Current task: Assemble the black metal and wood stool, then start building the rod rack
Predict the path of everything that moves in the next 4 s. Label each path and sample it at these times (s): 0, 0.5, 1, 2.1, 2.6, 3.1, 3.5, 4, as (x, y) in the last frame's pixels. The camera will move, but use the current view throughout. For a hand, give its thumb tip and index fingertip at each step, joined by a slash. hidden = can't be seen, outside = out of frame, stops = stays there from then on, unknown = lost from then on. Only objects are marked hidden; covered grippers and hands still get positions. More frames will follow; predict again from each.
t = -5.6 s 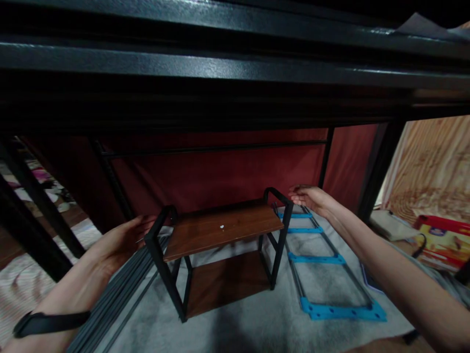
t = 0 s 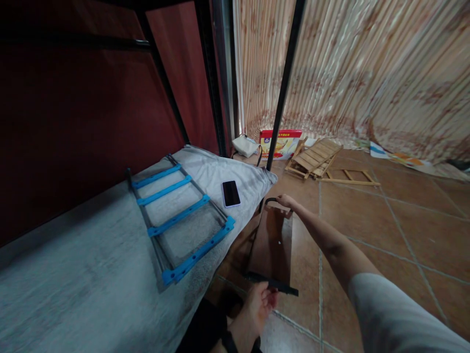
black metal and wood stool: (272, 245) (272, 249) (270, 242) (272, 242) (268, 260) hidden hidden hidden
left hand: (268, 283)/(270, 286) (264, 280)/(263, 286) (262, 264)/(261, 269) (246, 289)/(244, 293) outside/(158, 352) outside outside unknown
right hand: (275, 200)/(277, 203) (281, 203)/(280, 202) (286, 201)/(284, 198) (295, 206)/(299, 197) (283, 226)/(281, 224) (147, 347)/(143, 349) outside outside

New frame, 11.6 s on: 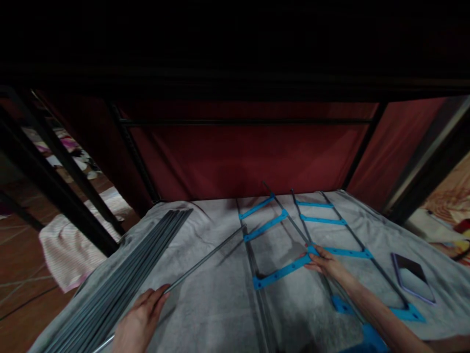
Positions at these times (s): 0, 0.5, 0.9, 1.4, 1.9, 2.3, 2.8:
gray metal rod: (169, 289) (154, 271) (169, 249) (189, 225) (184, 199) (215, 180) (232, 168)
left hand: (164, 295)/(167, 288) (151, 276)/(166, 265) (165, 255)/(180, 249) (189, 247)/(181, 239) (234, 221)/(230, 224) (244, 213)/(238, 216) (251, 216)/(247, 216)
right hand: (307, 257)/(307, 249) (305, 272)/(302, 263) (284, 256)/(280, 240) (258, 253)/(253, 252) (260, 252)/(255, 243) (258, 243)/(252, 236) (250, 241)/(244, 239)

